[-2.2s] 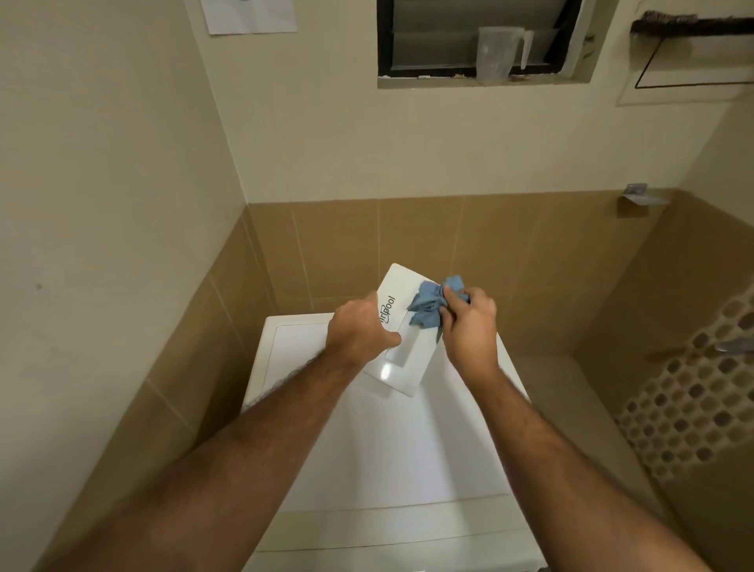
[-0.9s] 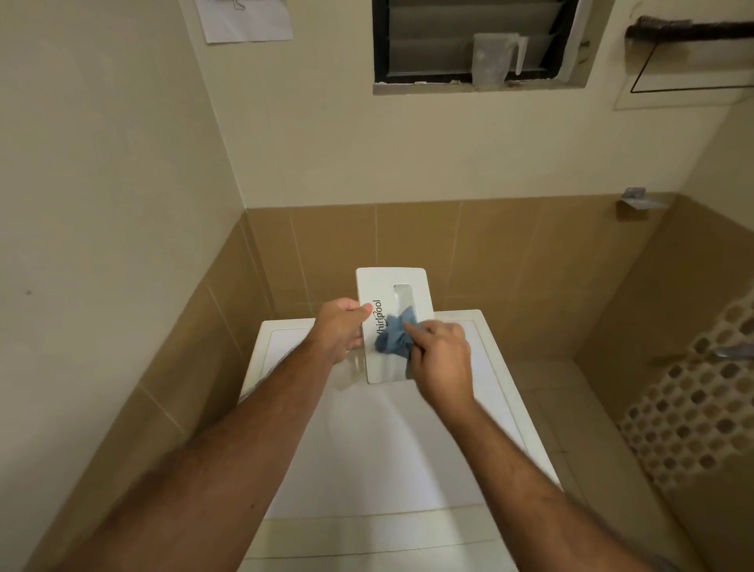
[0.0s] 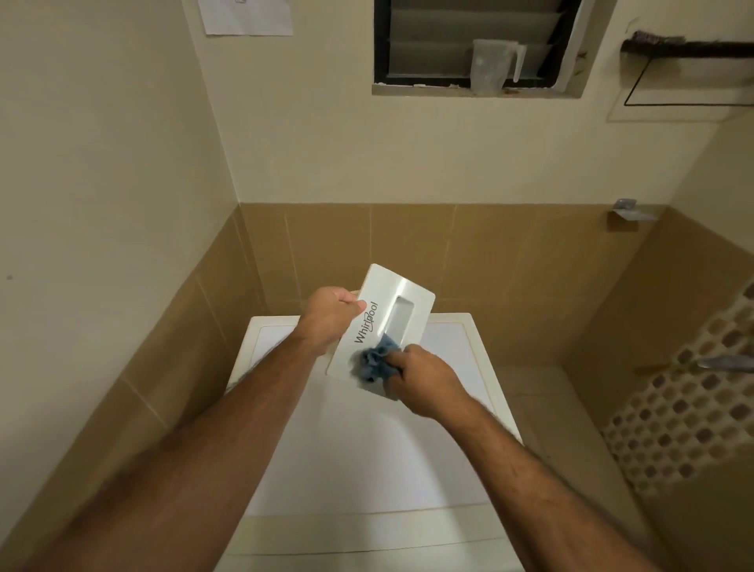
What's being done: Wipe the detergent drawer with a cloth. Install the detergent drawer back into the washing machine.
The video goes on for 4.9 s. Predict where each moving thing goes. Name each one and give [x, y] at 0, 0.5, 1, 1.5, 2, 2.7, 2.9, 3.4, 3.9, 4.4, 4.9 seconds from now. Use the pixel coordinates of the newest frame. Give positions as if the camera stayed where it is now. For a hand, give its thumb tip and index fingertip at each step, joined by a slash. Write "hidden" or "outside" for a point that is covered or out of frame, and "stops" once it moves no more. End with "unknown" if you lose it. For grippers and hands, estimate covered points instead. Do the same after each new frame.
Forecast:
white Whirlpool detergent drawer: [377, 329] [357, 346] [297, 407] [260, 435] [264, 452] [284, 445] [286, 444] [226, 482] [170, 570] outside outside
blue cleaning cloth: [378, 361] [455, 331] [364, 397] [319, 455] [332, 500] [354, 521] [349, 520] [343, 517] [324, 532] [328, 527] [331, 525]
left hand: [363, 302]/[360, 310] [353, 314]/[346, 318] [301, 379]/[298, 375] [224, 408]/[226, 419] [244, 482]/[251, 487] [274, 435]/[275, 463] [282, 446]/[277, 461] [220, 517]/[212, 523] outside outside outside
right hand: [389, 368]/[378, 359] [455, 296]/[471, 326] [338, 384]/[352, 382] [300, 436]/[314, 444] [324, 482]/[323, 486] [356, 530]/[356, 482] [351, 528]/[355, 476] [332, 544]/[330, 511] [285, 566]/[311, 511] [299, 549]/[326, 501] [311, 544]/[334, 498]

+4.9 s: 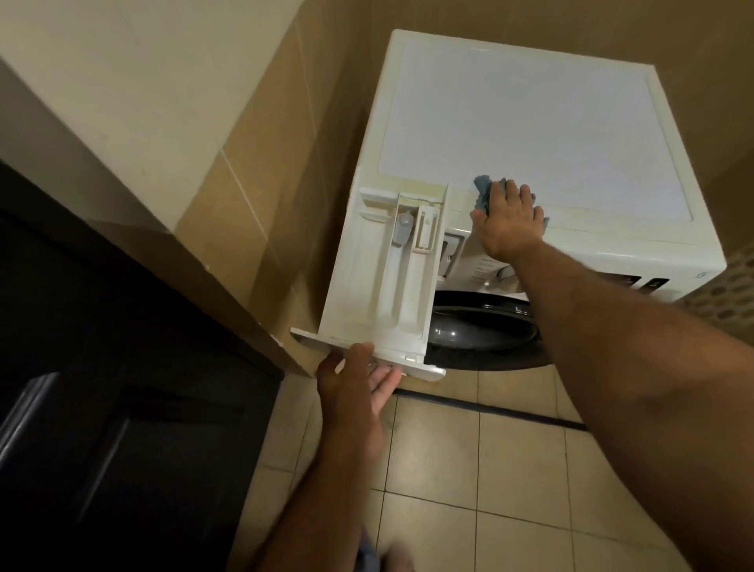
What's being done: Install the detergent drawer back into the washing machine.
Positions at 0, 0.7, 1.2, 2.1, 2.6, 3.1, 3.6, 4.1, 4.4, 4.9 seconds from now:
white Whirlpool detergent drawer: [381, 283] [384, 328] [390, 319] [398, 299] [403, 264] [403, 244] [403, 245] [401, 274] [400, 292] [400, 286]
left hand: [379, 350]/[365, 344] [383, 380]/[363, 373] [390, 362]/[368, 359] [394, 323]/[388, 322] [396, 259]/[399, 270] [399, 224]/[406, 243] [362, 237]/[397, 242] [382, 274]/[397, 280] [374, 321]/[393, 321] [385, 303]/[397, 309]

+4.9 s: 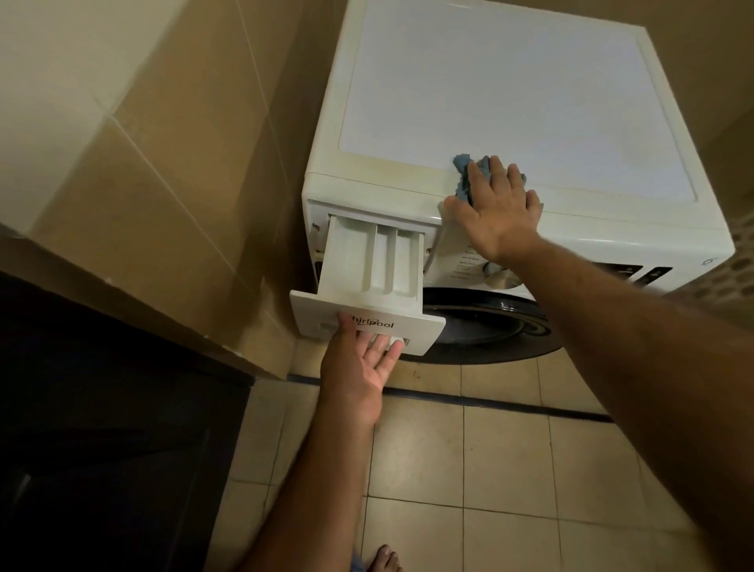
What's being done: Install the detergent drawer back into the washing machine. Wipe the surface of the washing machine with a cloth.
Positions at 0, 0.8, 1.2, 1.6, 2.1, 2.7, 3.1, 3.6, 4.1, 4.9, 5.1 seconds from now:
white Whirlpool detergent drawer: [370, 288] [374, 242] stops
blue cleaning cloth: [476, 177] [474, 175] [466, 182] [465, 178] [399, 165] [415, 160] [370, 176] [399, 202] [400, 217] [402, 225] [360, 216]
left hand: [351, 311]/[367, 315] [344, 220]/[344, 225] [363, 223]/[359, 230] [354, 222]/[349, 227] [349, 203]/[333, 207] [397, 250]/[362, 253] [391, 262]/[360, 261] [358, 269]/[333, 268] [355, 273]/[332, 271] [348, 281]/[326, 279] [347, 282]/[327, 279]
right hand: [454, 194]/[473, 160] [451, 201]/[471, 163] [476, 210]/[454, 172] [492, 187]/[460, 174] [422, 176]/[386, 166] [408, 195]/[367, 174] [366, 184]/[329, 168] [399, 205]/[363, 183] [417, 230]/[377, 199] [440, 241]/[393, 237] [383, 236]/[336, 215]

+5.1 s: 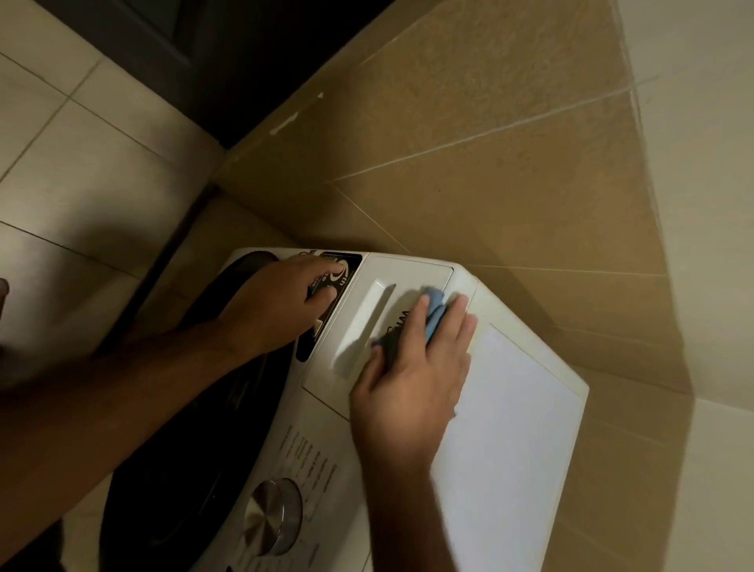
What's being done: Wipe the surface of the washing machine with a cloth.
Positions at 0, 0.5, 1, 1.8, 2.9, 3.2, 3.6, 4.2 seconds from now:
blue cleaning cloth: [418, 326] [473, 298] [423, 284] [402, 293] [356, 279] [309, 357] [299, 442] [363, 464]
left hand: [332, 284]/[343, 261] [330, 275]/[338, 255] [302, 279]/[309, 260] [291, 280]/[298, 254] [299, 286]/[300, 281] [295, 280]/[291, 288] [291, 275]/[292, 280] [309, 295]/[296, 334]
right hand: [382, 347]/[429, 296] [410, 261]/[432, 217] [347, 299]/[363, 247] [351, 288]/[374, 238] [357, 305]/[370, 299] [301, 372]/[310, 324] [332, 434]/[327, 460] [331, 485]/[409, 426]

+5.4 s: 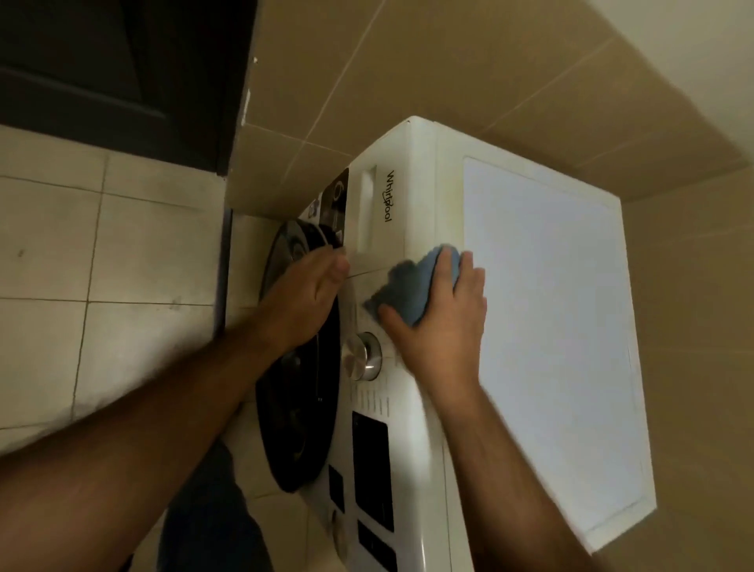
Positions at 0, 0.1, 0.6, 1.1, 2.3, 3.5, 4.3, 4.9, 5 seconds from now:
blue cleaning cloth: [412, 288] [412, 263] [410, 297] [399, 272] [354, 346] [377, 384] [441, 365] [390, 469] [392, 449]
left hand: [343, 259]/[350, 253] [334, 264]/[340, 255] [318, 293]/[322, 276] [300, 296]/[307, 284] [270, 293]/[282, 304] [321, 346]/[314, 298] [358, 413]/[343, 327] [332, 459]/[324, 364] [322, 464]/[318, 369]
right hand: [378, 303]/[444, 245] [377, 282]/[445, 227] [386, 306]/[445, 260] [380, 284]/[424, 236] [326, 416]/[331, 391] [382, 407]/[374, 380] [423, 391]/[452, 342] [392, 515]/[391, 462] [396, 488]/[394, 436]

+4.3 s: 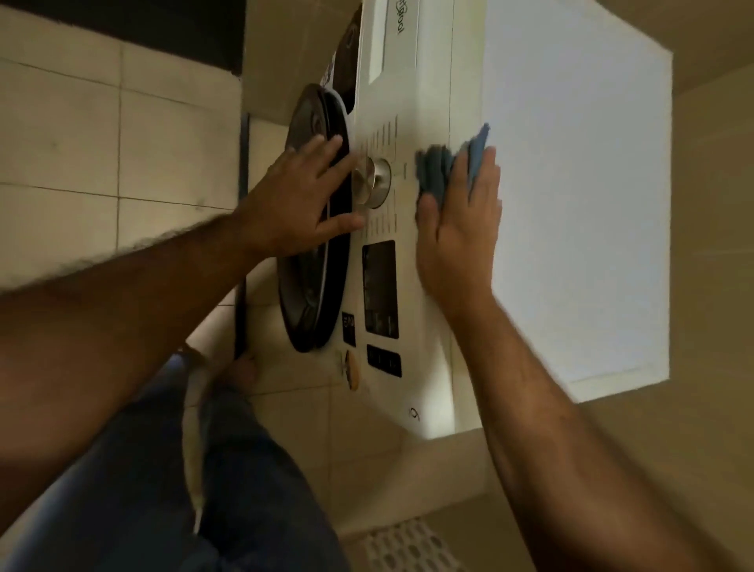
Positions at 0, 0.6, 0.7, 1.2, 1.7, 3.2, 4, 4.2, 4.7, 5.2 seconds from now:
blue cleaning cloth: [449, 172] [396, 279] [398, 261] [369, 286] [339, 262] [355, 377] [447, 383] [455, 354] [464, 377] [499, 375]
left hand: [364, 217]/[351, 153] [342, 279]/[335, 201] [333, 284]/[328, 207] [295, 292]/[296, 211] [287, 302]/[290, 225] [313, 342]/[306, 273] [415, 423]/[400, 302] [431, 409]/[417, 289] [473, 350]/[459, 250] [545, 309]/[510, 220]
right hand: [429, 196]/[461, 150] [397, 323]/[397, 270] [401, 297]/[400, 249] [387, 292]/[385, 262] [339, 284]/[346, 232] [369, 395]/[366, 336] [435, 406]/[477, 368] [434, 371]/[466, 331] [447, 391]/[473, 356] [503, 388]/[509, 346]

